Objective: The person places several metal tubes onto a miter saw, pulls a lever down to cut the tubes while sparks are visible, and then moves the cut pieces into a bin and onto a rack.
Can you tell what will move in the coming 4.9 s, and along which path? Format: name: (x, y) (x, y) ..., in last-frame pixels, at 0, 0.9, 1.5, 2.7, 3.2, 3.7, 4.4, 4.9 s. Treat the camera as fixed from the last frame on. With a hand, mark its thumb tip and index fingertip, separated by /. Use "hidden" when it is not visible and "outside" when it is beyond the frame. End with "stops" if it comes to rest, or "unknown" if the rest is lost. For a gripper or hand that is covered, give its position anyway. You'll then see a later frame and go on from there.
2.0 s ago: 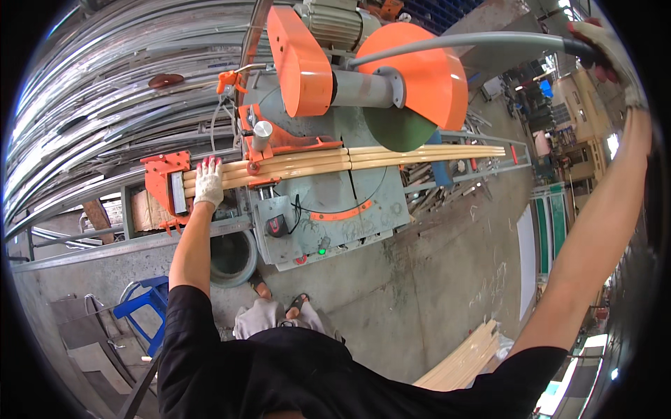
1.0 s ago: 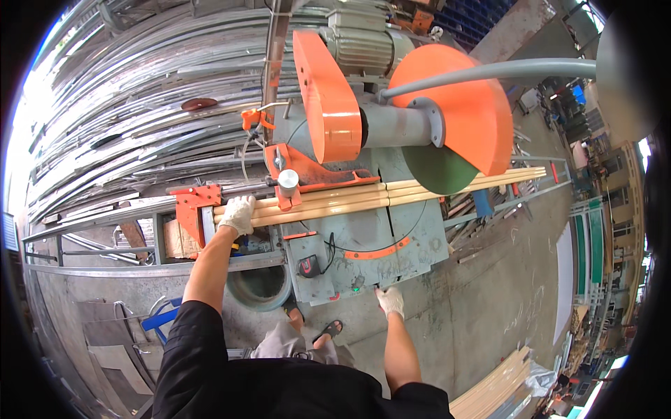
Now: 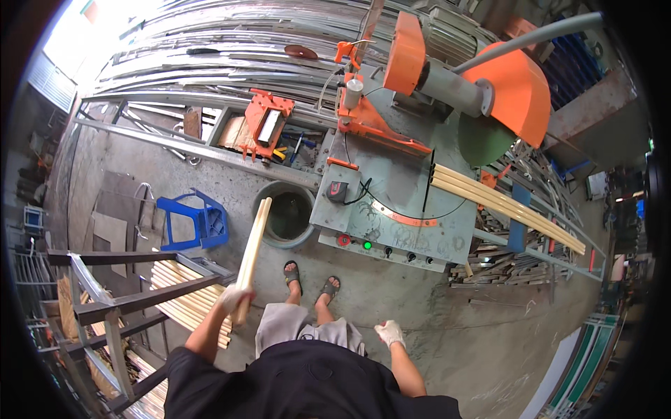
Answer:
long bundle of gold metal tubes: (510, 207) (510, 207) (510, 207) (510, 207) (510, 210) (479, 196) (424, 169) (412, 168)
short bundle of gold metal tubes: (252, 260) (297, 253) (243, 373) hidden hidden hidden hidden hidden
left hand: (249, 294)/(246, 296) (306, 267)/(304, 267) (271, 401)/(260, 399) (261, 276)/(259, 277) (447, 202)/(454, 183) (400, 175)/(403, 164) (329, 149)/(334, 135) (324, 144)/(330, 128)
right hand: (375, 326)/(379, 329) (390, 338)/(391, 340) (359, 279)/(362, 279) (367, 333)/(370, 338) (380, 343)/(378, 346) (376, 336)/(374, 339) (353, 313)/(353, 317) (351, 310)/(354, 314)

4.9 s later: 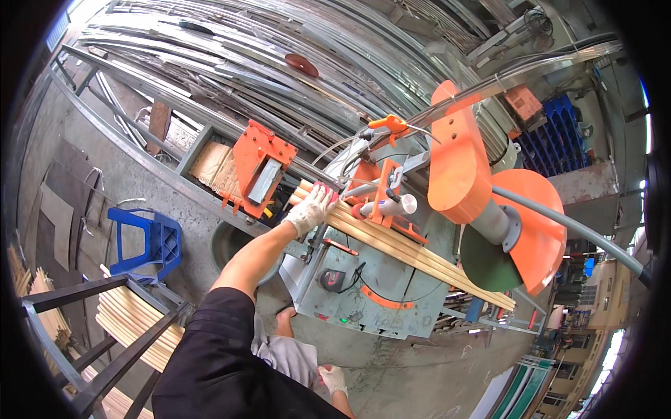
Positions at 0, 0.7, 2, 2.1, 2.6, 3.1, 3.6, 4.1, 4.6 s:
orange miter saw head with grey lever: (505, 216) (505, 216) (505, 216) (505, 216) (506, 214) (501, 240) (476, 277) stops
long bundle of gold metal tubes: (405, 249) (391, 243) (387, 244) (395, 245) (414, 249) stops
left hand: (325, 210)/(335, 193) (311, 202)/(326, 186) (307, 204)/(321, 187) (307, 201)/(321, 185) (244, 265)/(254, 234) (196, 317)/(191, 300) (235, 330)/(230, 312) (201, 356)/(197, 351) (207, 343)/(204, 340)
right hand: (319, 368)/(320, 370) (346, 324)/(349, 330) (360, 336)/(368, 333) (370, 344)/(380, 348) unknown

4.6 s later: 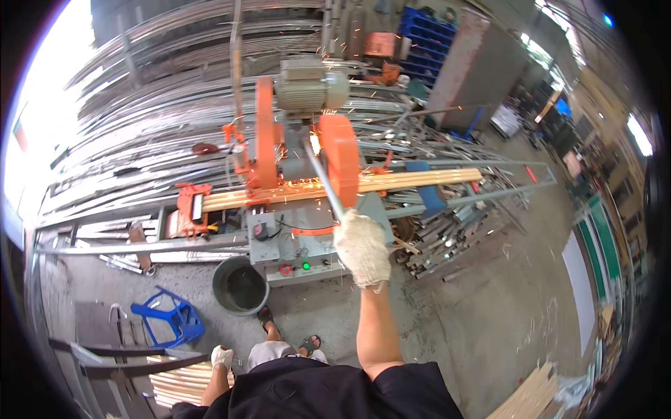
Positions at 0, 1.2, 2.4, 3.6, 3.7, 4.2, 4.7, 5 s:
orange miter saw head with grey lever: (323, 155) (324, 163) (330, 115) (320, 113) stops
short bundle of gold metal tubes: hidden hidden (261, 196) (265, 197) (266, 197) (229, 255) (238, 308) (261, 292)
left hand: (231, 351)/(229, 352) (244, 363)/(241, 363) (226, 219)/(226, 202) (230, 210)/(233, 198) (231, 210)/(235, 199) (187, 306)/(177, 290) (250, 325)/(249, 331) (271, 292)/(273, 296)
right hand: (341, 224)/(351, 224) (341, 247)/(353, 242) outside (329, 274)/(339, 282) (335, 283)/(346, 289) (348, 322)/(354, 322) (364, 319)/(370, 317) (393, 323)/(399, 324)

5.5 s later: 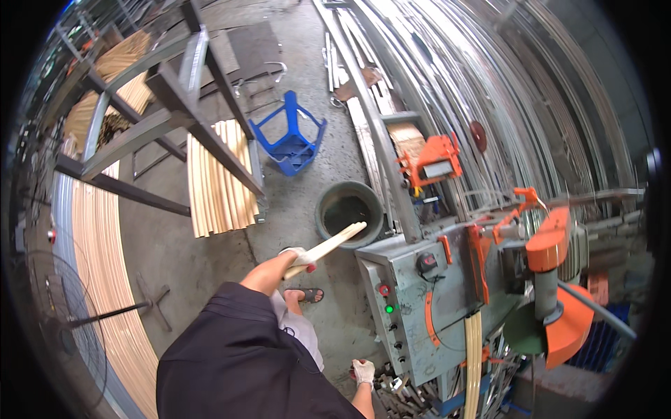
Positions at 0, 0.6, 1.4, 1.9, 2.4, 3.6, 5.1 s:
long bundle of gold metal tubes: (473, 365) (473, 365) (473, 365) (473, 365) (474, 370) (465, 287) (470, 280)
short bundle of gold metal tubes: (323, 249) (197, 239) (245, 178) hidden hidden hidden hidden
left hand: (311, 271)/(306, 268) (199, 291)/(191, 285) (254, 226)/(251, 225) (426, 321)/(430, 315) (459, 328)/(469, 327) (447, 238)/(454, 241) (441, 211)/(457, 207)
right hand: (354, 360)/(353, 363) (352, 324)/(354, 326) (311, 380)/(310, 386) (292, 369)/(287, 368) (309, 375)/(304, 374) (326, 339)/(324, 340) (394, 320)/(385, 324)

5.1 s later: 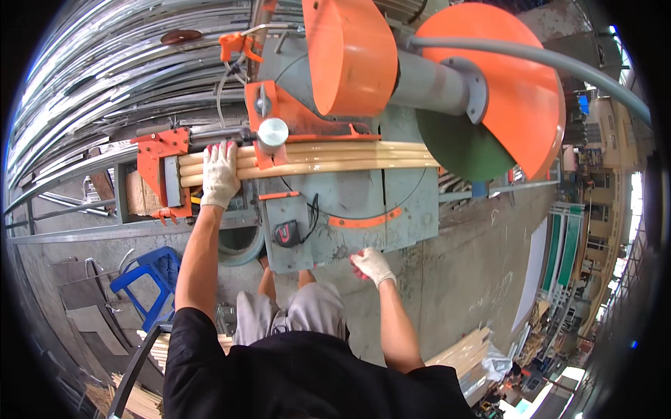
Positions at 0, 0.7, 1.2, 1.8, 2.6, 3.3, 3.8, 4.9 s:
orange miter saw head with grey lever: (463, 80) (463, 80) (463, 80) (463, 80) (463, 80) (463, 80) (463, 80) (465, 143)
long bundle of gold metal tubes: (341, 157) (323, 159) (334, 158) (329, 157) (301, 161) (315, 160) (330, 159) (364, 169)
left hand: (233, 170)/(233, 144) (223, 172)/(219, 144) (223, 170)/(216, 141) (229, 167)/(234, 143) (231, 167)/(230, 146) (231, 165)/(231, 143) (224, 164)/(224, 140) (227, 313)/(208, 299)
right hand: (352, 257)/(354, 264) (361, 256)/(363, 247) (383, 274)/(394, 273) (526, 273)/(520, 262) (367, 256)/(365, 265) (365, 262)/(374, 262) (371, 284)/(377, 278) (558, 376)/(581, 326)

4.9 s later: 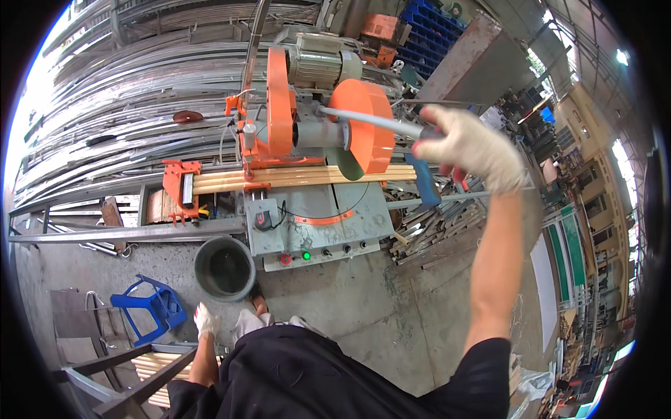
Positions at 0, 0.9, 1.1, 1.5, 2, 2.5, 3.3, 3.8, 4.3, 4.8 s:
orange miter saw head with grey lever: (346, 124) (342, 151) (342, 151) (344, 152) (345, 152) (343, 152) (338, 119) (344, 95) stops
left hand: (217, 317)/(201, 304) (237, 365)/(230, 365) (237, 357)/(234, 356) (237, 353)/(237, 354) (237, 353)/(239, 355) (235, 351)/(235, 349) (226, 308)/(225, 306) (225, 196)/(227, 176) stops
right hand: (422, 149)/(432, 132) (388, 240)/(398, 233) (390, 241)/(397, 233) (389, 245)/(396, 236) (384, 254)/(394, 241) (379, 261)/(390, 246) (433, 113)/(447, 129) outside (333, 261)/(338, 267) (330, 268)/(339, 273)

